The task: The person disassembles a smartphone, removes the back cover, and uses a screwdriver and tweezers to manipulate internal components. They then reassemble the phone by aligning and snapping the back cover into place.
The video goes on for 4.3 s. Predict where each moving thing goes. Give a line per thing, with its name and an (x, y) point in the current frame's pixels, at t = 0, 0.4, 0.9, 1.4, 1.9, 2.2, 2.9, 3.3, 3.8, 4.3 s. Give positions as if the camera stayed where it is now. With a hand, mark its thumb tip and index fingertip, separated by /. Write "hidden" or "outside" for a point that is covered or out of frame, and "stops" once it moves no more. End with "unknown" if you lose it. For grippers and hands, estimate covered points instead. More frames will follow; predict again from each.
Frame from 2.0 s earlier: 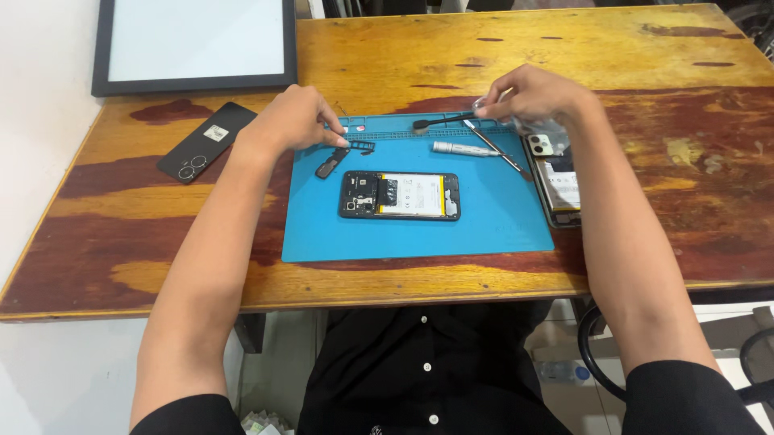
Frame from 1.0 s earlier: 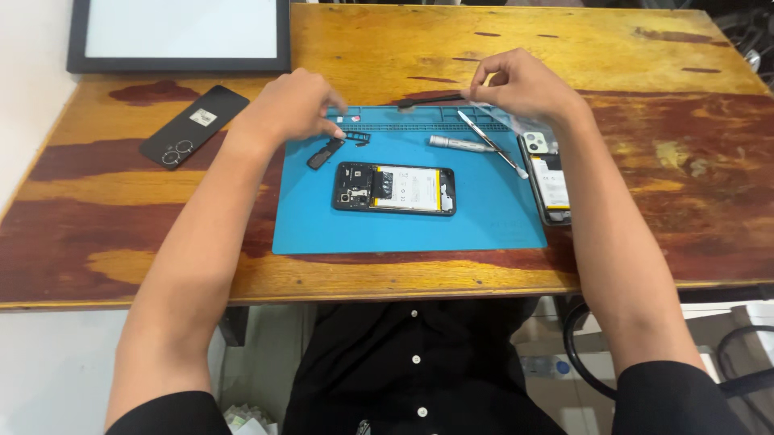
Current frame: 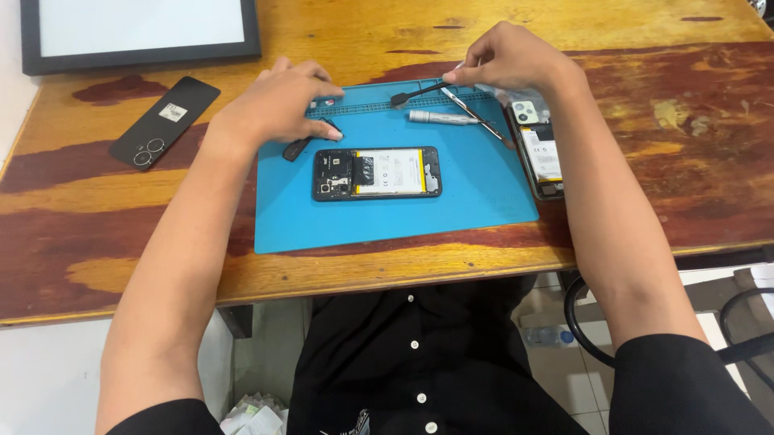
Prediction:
small black brush: (428, 89) (414, 90) (395, 95) (423, 89) (372, 95) (404, 87) (410, 69) (388, 90) (397, 94) (391, 96)
left hand: (333, 143)/(339, 96) (339, 136)/(344, 95) (351, 140)/(347, 94) (302, 156)/(286, 74) (287, 182)/(278, 86) (291, 180)/(257, 111) (290, 182)/(259, 121) (289, 182)/(257, 121) (289, 183)/(253, 129) (291, 183)/(252, 127)
right hand: (450, 84)/(476, 84) (435, 84)/(458, 84) (414, 93)/(435, 92) (441, 84)/(466, 83) (386, 94)/(410, 88) (428, 79)/(434, 76) (437, 77)/(433, 61) (409, 82)/(412, 80) (418, 91)/(438, 95) (412, 95)/(434, 101)

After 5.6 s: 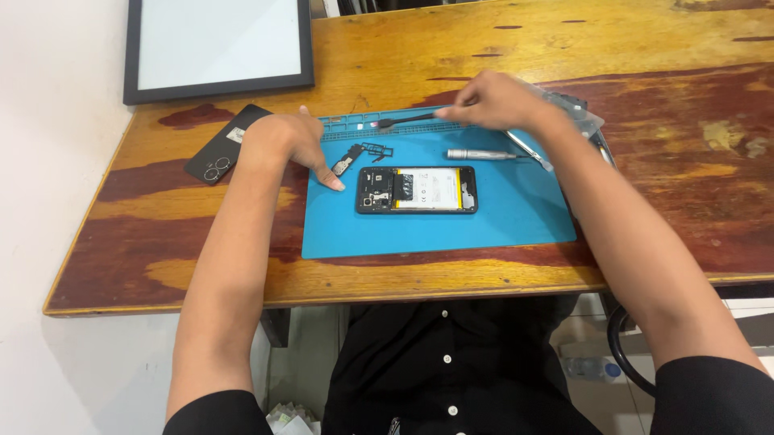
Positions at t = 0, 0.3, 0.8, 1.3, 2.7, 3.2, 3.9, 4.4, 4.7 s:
small black brush: (420, 117) (414, 111) (429, 118) (391, 121) (366, 138) (366, 132) (429, 115) (393, 124) (447, 116)
left hand: (335, 197)/(304, 153) (335, 197)/(303, 153) (338, 195)/(306, 151) (336, 196)/(327, 112) (336, 199)/(318, 112) (335, 198)/(316, 130) stops
right hand: (441, 118)/(459, 123) (433, 108)/(453, 123) (447, 118)/(472, 124) (409, 120)/(437, 131) (387, 131)/(395, 137) (383, 128)/(380, 124) (453, 105)/(464, 116) (414, 119)/(425, 129) (473, 105)/(484, 113)

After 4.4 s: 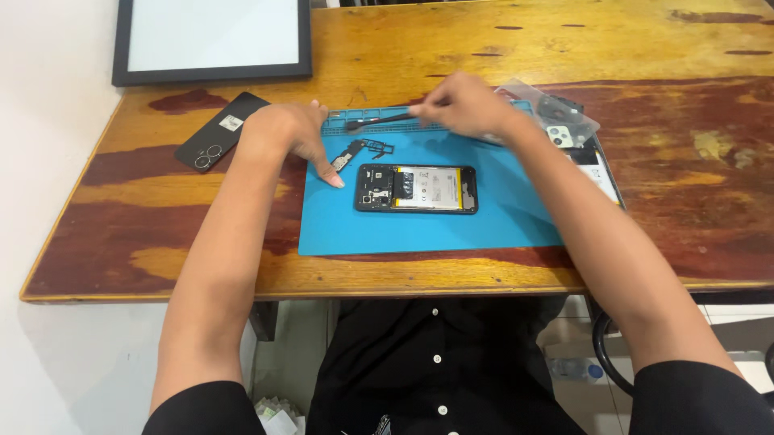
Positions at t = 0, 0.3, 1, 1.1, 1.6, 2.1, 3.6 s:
small black brush: (392, 118) (447, 113) (403, 114) (429, 113) (374, 121) (432, 111) (372, 121)
right hand: (414, 115)/(424, 125) (474, 103)/(484, 112) (425, 109)/(439, 117) (449, 106)/(463, 113) (390, 121)/(409, 129) (450, 107)/(466, 114) (390, 121)/(407, 123)

